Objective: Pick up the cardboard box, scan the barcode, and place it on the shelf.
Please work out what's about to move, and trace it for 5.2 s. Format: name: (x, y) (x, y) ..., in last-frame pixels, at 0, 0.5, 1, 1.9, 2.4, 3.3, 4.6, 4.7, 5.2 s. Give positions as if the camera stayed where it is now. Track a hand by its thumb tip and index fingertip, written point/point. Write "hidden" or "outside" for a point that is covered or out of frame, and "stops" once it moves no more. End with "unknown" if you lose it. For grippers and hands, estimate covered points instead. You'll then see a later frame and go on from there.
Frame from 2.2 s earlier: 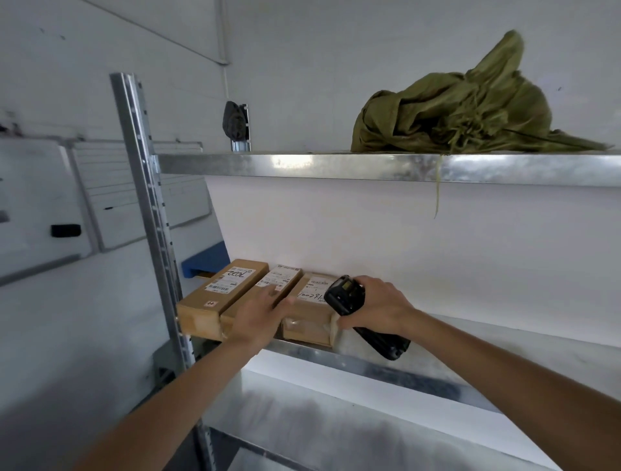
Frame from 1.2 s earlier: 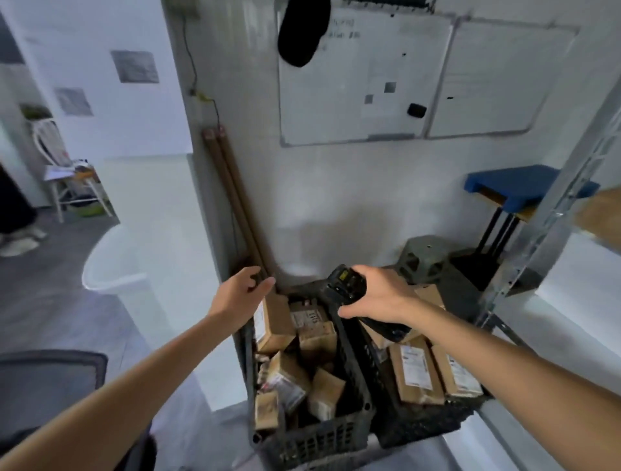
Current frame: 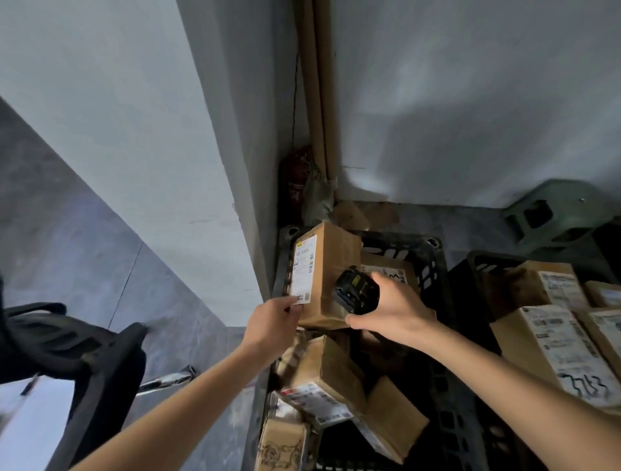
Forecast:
black handheld barcode scanner: (360, 293) (367, 301) (374, 293) (463, 311) hidden hidden hidden hidden hidden
cardboard box with yellow-marked label: (325, 273) (326, 273) (327, 271) (389, 259) outside hidden hidden hidden hidden
left hand: (298, 301)/(302, 299) (308, 299)/(312, 303) (305, 304)/(302, 287) (365, 302)/(355, 282) outside unknown
right hand: (345, 321)/(360, 287) (355, 330)/(369, 300) (354, 319)/(365, 287) (428, 340)/(440, 298) unknown

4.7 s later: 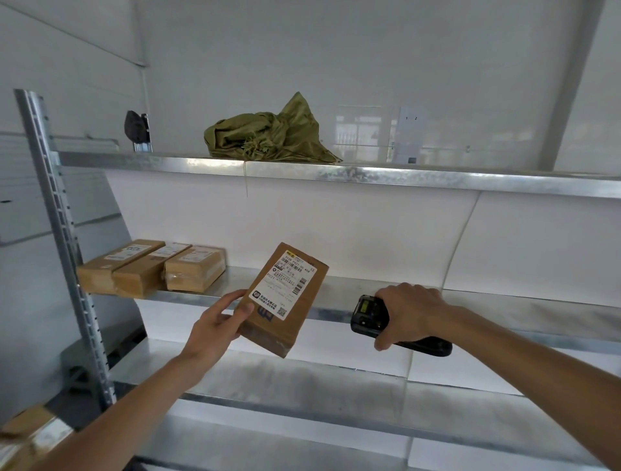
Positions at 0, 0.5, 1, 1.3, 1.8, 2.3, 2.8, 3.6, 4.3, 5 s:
black handheld barcode scanner: (388, 324) (278, 316) (247, 301) (246, 291) (252, 271) (252, 268) (238, 263) outside outside outside
cardboard box with yellow-marked label: (283, 297) (256, 290) (237, 293) (232, 292) (237, 280) (237, 277) stops
left hand: (253, 303)/(250, 291) (216, 293)/(214, 283) (204, 296)/(204, 285) (212, 288)/(206, 279) (217, 267)/(218, 263) (220, 265)/(218, 260) (194, 262)/(192, 254) outside outside outside
right hand: (376, 347)/(381, 316) (254, 337)/(254, 288) (229, 315)/(234, 283) (232, 301)/(239, 280) (237, 278)/(246, 263) (239, 275)/(245, 260) (223, 274)/(228, 250) outside outside outside

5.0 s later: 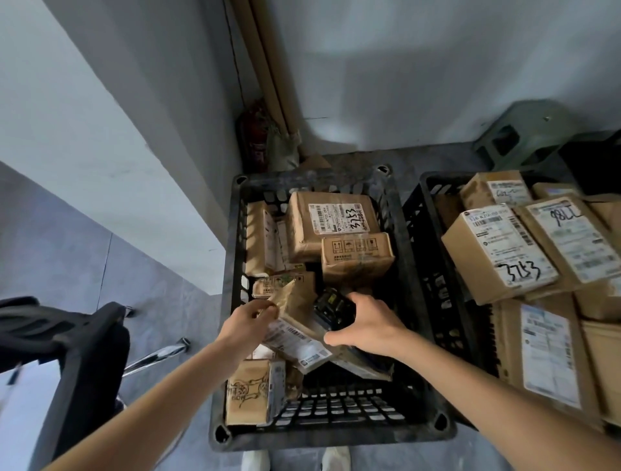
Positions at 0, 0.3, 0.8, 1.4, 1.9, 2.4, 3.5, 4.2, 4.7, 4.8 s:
black handheld barcode scanner: (338, 314) (342, 314) (361, 299) (497, 349) hidden hidden hidden hidden hidden hidden
small cardboard box with red-marked label and 800 sticker: (299, 327) (301, 319) (311, 294) (394, 306) hidden hidden hidden hidden hidden hidden
left hand: (273, 306)/(279, 305) (276, 301)/(268, 291) (282, 279)/(275, 264) (353, 301)/(322, 233) unknown
right hand: (324, 343)/(338, 316) (325, 340)/(334, 314) (335, 317)/(343, 291) (441, 395)/(456, 327) unknown

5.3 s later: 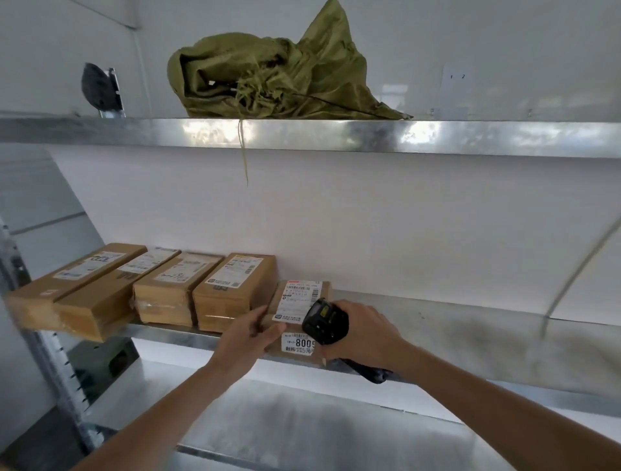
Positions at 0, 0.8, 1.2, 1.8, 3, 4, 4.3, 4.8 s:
black handheld barcode scanner: (337, 332) (332, 303) (345, 303) (125, 397) outside outside outside outside
small cardboard box with red-marked label and 800 sticker: (298, 318) (299, 292) (299, 292) (292, 295) stops
left hand: (283, 328)/(285, 314) (287, 295)/(269, 283) (289, 298)/(267, 282) outside outside outside outside outside
right hand: (321, 355)/(323, 316) (315, 318)/(321, 291) (327, 319)/(331, 287) (70, 456)/(105, 370) outside outside outside outside

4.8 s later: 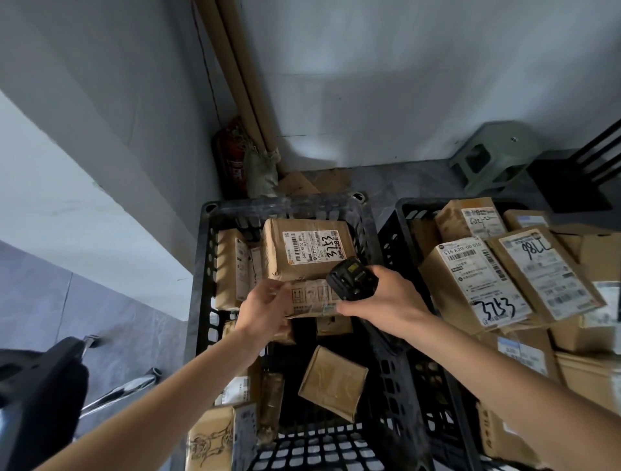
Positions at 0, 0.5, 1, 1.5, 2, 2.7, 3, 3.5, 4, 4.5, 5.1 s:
black handheld barcode scanner: (356, 283) (386, 317) outside hidden hidden hidden hidden hidden hidden hidden hidden
flat cardboard box with black printed lettering: (312, 297) (322, 319) outside hidden hidden hidden hidden hidden hidden hidden hidden
left hand: (289, 286)/(288, 287) (290, 323)/(286, 309) outside/(294, 467) unknown
right hand: (335, 308)/(353, 282) (361, 356)/(378, 318) outside unknown

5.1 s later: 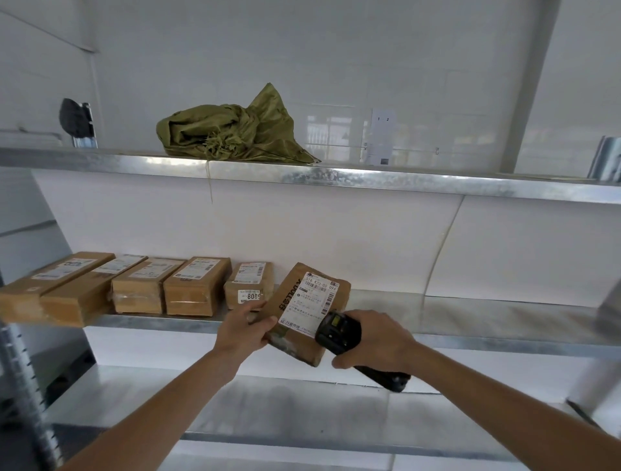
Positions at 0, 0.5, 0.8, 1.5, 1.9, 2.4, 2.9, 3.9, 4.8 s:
black handheld barcode scanner: (352, 345) (345, 328) (335, 322) (326, 306) (336, 305) (229, 323) outside outside outside
flat cardboard box with black printed lettering: (306, 312) (313, 306) (305, 304) (298, 290) (299, 289) (299, 289) hidden hidden hidden
left hand: (276, 319)/(269, 301) (299, 321)/(290, 306) (290, 316)/(282, 306) (283, 295)/(275, 292) (275, 300)/(265, 292) (146, 330)/(129, 310) outside outside outside
right hand: (332, 367)/(337, 334) (333, 341)/(331, 311) (324, 333)/(324, 308) (316, 316)/(316, 298) (325, 317)/(328, 293) (210, 350)/(214, 314) outside outside outside

